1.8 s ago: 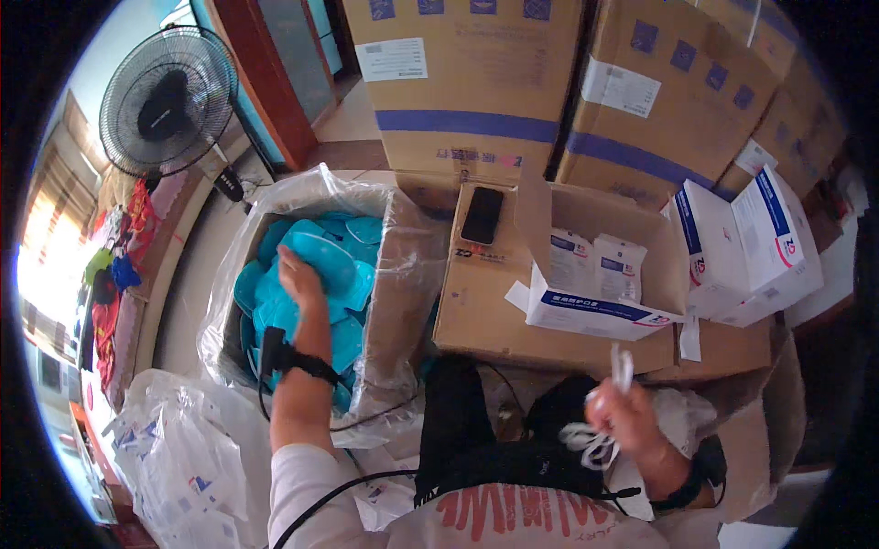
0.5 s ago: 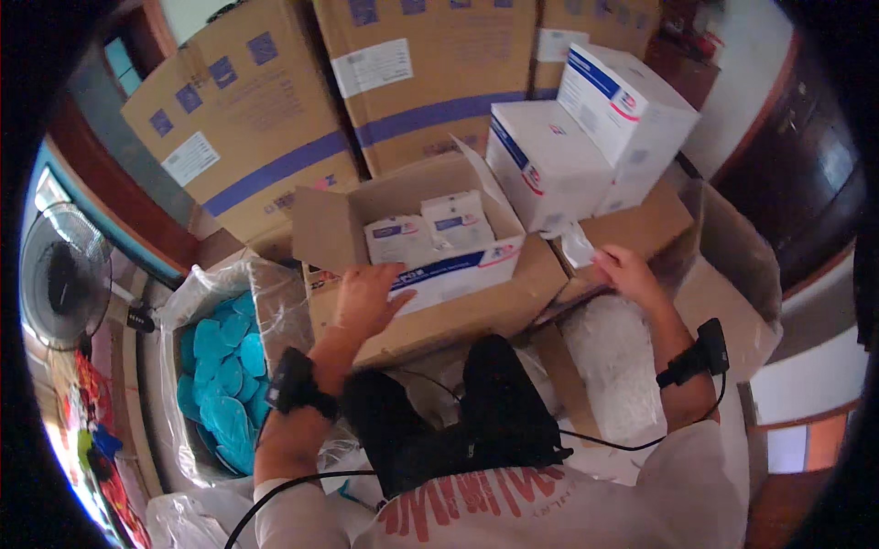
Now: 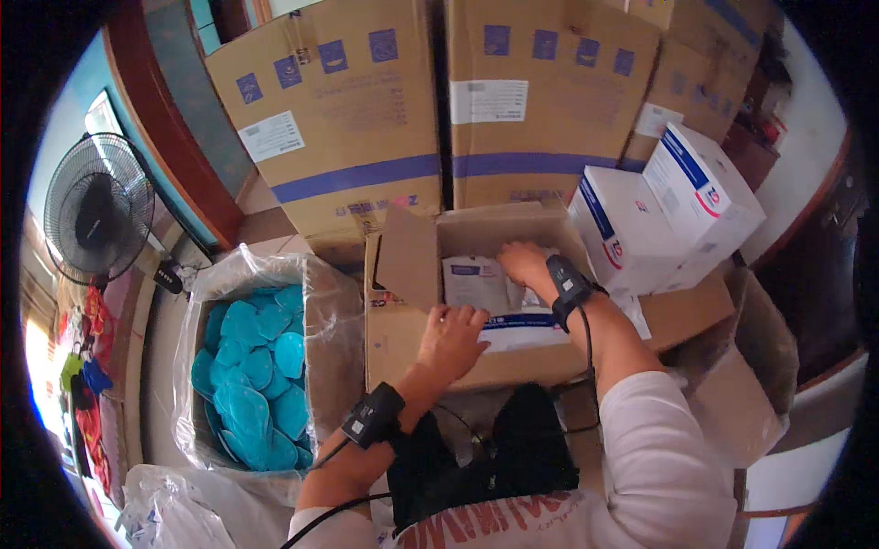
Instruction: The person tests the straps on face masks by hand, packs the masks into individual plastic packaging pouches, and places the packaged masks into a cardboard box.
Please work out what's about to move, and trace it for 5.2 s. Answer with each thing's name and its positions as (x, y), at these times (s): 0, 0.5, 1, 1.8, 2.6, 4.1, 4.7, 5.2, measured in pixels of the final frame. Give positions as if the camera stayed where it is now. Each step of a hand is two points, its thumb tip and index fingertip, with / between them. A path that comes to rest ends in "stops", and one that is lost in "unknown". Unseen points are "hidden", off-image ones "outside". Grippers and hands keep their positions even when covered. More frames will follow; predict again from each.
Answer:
white printed mask pouch: (533, 285) (536, 289) (539, 282) (518, 243) (515, 259) (421, 360) (437, 375) (476, 390)
white printed mask pouch: hidden hidden hidden (481, 246) hidden (549, 291) (522, 239) (454, 258)
left hand: (484, 344)/(480, 317) (489, 347)/(487, 316) (490, 349)/(488, 316) (493, 343)/(485, 306) (477, 270)/(474, 263) (390, 284)/(401, 299) (403, 314)/(411, 320) (432, 319)/(452, 326)
right hand: (516, 269)/(507, 263) (512, 274)/(510, 266) (545, 270)/(544, 267) (567, 233)/(567, 230) (553, 249)/(548, 240) (506, 455)/(522, 431) (533, 233)/(539, 221) (527, 303)/(515, 302)

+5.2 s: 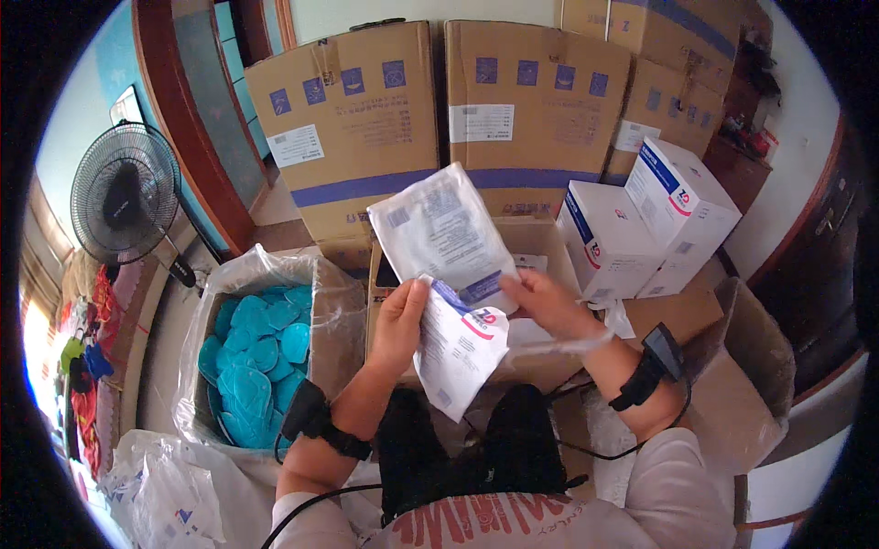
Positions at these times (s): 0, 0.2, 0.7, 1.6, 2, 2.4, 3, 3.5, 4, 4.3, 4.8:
white printed mask pouch: (459, 350) (433, 329) (459, 388) (459, 398) (432, 362) (436, 341) (444, 361) (397, 342) (401, 346) (394, 341) (394, 363)
white printed mask pouch: (442, 236) (444, 268) (386, 354) (429, 330) (450, 382) (410, 371) (452, 296) (418, 285) (415, 293) (400, 297) (402, 332)
teal folded face mask: hidden hidden hidden hidden hidden hidden hidden (431, 336) (428, 339) (497, 212) (484, 396)
left hand: (424, 287)/(441, 297) (405, 289)/(406, 291) (471, 334)/(468, 330) (465, 345)/(466, 343) (419, 293)/(427, 298) (398, 302)/(401, 296) (411, 302)/(418, 297) (369, 279)/(378, 282) (364, 295)/(371, 291) (344, 311)/(349, 301) (348, 314)/(352, 305)
right hand: (504, 279)/(496, 282) (500, 293)/(504, 297) (498, 345)/(502, 341) (494, 349)/(500, 345) (495, 382)/(494, 364) (519, 369)/(514, 342) (482, 339)/(477, 329) (464, 395)/(464, 384) (457, 348)/(468, 335) (563, 229)/(547, 226) (448, 386)/(453, 370)

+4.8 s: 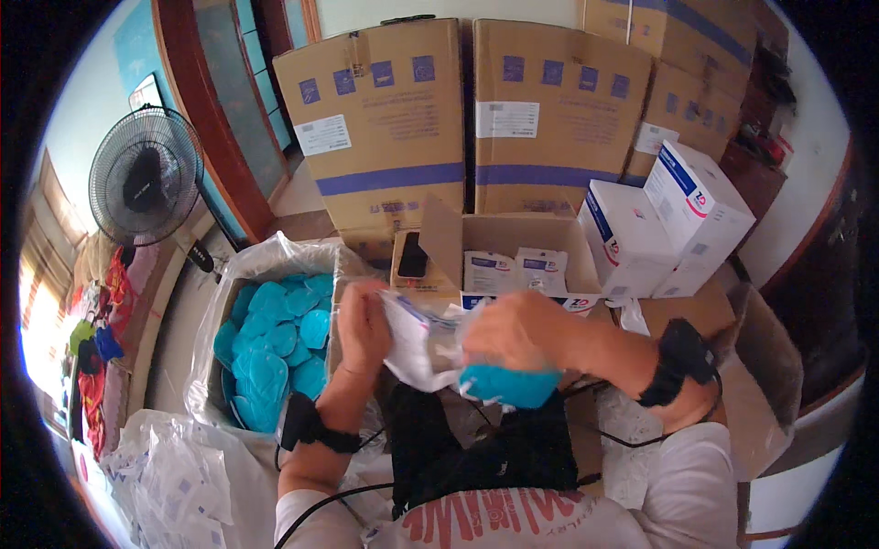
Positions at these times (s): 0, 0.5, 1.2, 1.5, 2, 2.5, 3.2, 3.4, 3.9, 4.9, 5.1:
white printed mask pouch: (420, 346) (444, 365) (444, 380) (458, 380) (480, 383) (451, 359) (169, 405) (127, 442) hidden hidden hidden
white printed mask pouch: (433, 313) (452, 306) (452, 322) (387, 308) (409, 292) (377, 307) (222, 346) (115, 369) hidden hidden hidden
teal folded face mask: (510, 379) (534, 399) (533, 396) (537, 398) (543, 389) (520, 385) (642, 277) (630, 276) (598, 303) (617, 386) (598, 379)
teal folded face mask: hidden hidden hidden hidden hidden (501, 352) (632, 179) (623, 181) (572, 204) (563, 332) (515, 328)
left hand: (377, 296)/(382, 287) (390, 320)/(402, 313) (422, 335)/(434, 326) (450, 339)/(464, 328) (483, 340)/(500, 322) (462, 300)/(464, 285) (135, 346)/(139, 330) (82, 424)/(85, 417) (78, 434)/(69, 431) (565, 353)/(581, 272) (511, 338)/(511, 287)
right hand: (475, 367)/(479, 353) (482, 341)/(474, 326) (470, 354)/(448, 340) (488, 355)/(472, 342) (511, 353)/(506, 342) (499, 327)/(487, 309) (641, 228)/(624, 231) (633, 224)/(616, 227) (605, 237)/(592, 236) (605, 336)/(607, 330) (570, 330)/(566, 321)

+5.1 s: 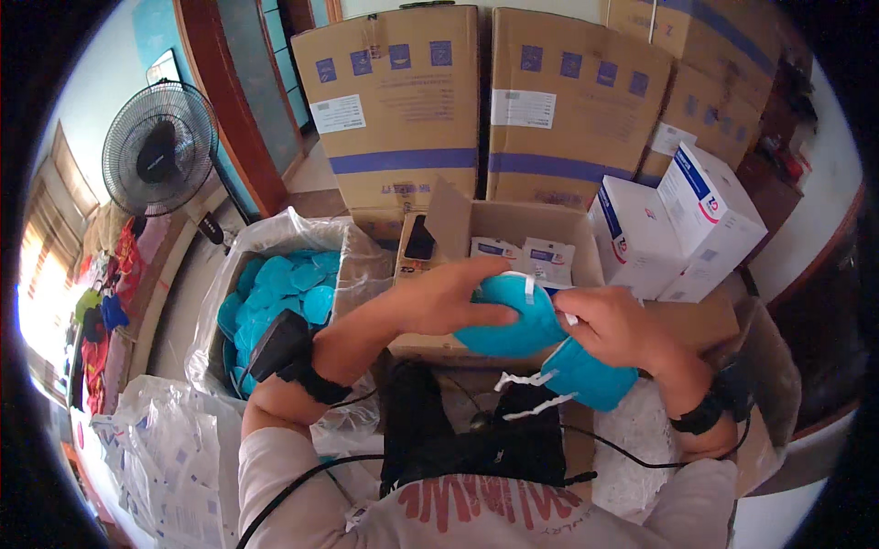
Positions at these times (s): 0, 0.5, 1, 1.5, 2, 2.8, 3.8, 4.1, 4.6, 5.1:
teal folded face mask: (591, 375) (508, 319) (462, 279) (476, 270) (509, 279) (482, 306) (459, 315) (411, 290) (440, 372) (384, 394)
teal folded face mask: (511, 316) (497, 264) (469, 230) (477, 233) (493, 255) (482, 275) (483, 291) (425, 272) (452, 381) (390, 403)
left hand: (506, 325)/(511, 274) (458, 270)/(483, 267) (421, 266)/(436, 251) (437, 281)/(461, 258) (438, 292)/(441, 277) (460, 280)/(460, 259) (495, 254)/(488, 253) (429, 233)/(417, 244) (492, 368)/(500, 351) (413, 393)/(395, 384)
right hand: (566, 323)/(563, 313) (528, 230)/(531, 201) (492, 281)/(485, 272) (504, 260)/(506, 243) (527, 250)/(528, 246) (498, 293)/(499, 280) (471, 310)/(465, 307) (498, 335)/(492, 343) (484, 339)/(476, 334) (517, 408)/(521, 406)

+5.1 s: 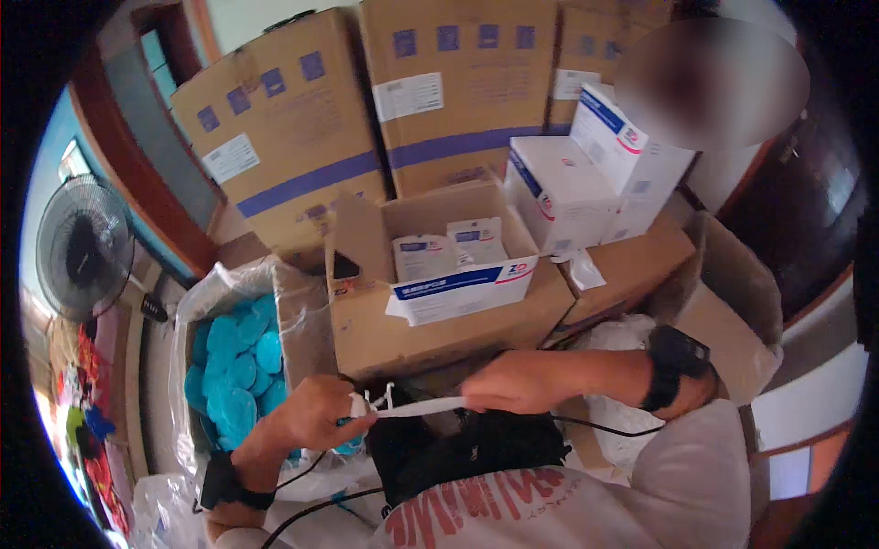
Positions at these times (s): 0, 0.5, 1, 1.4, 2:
teal folded face mask: (343, 432) (264, 386) (342, 322) (310, 315) (376, 423)
teal folded face mask: (352, 439) (275, 390) (368, 315) (331, 304) (388, 428)
left hand: (371, 422)/(352, 418) (266, 351)/(278, 363) (300, 249)/(327, 259) (263, 252)/(290, 262) (421, 390)/(415, 367)
right hand: (477, 407)/(482, 402) (570, 325)/(577, 338) (394, 335)/(390, 371) (422, 361)/(413, 404) (424, 375)/(420, 372)

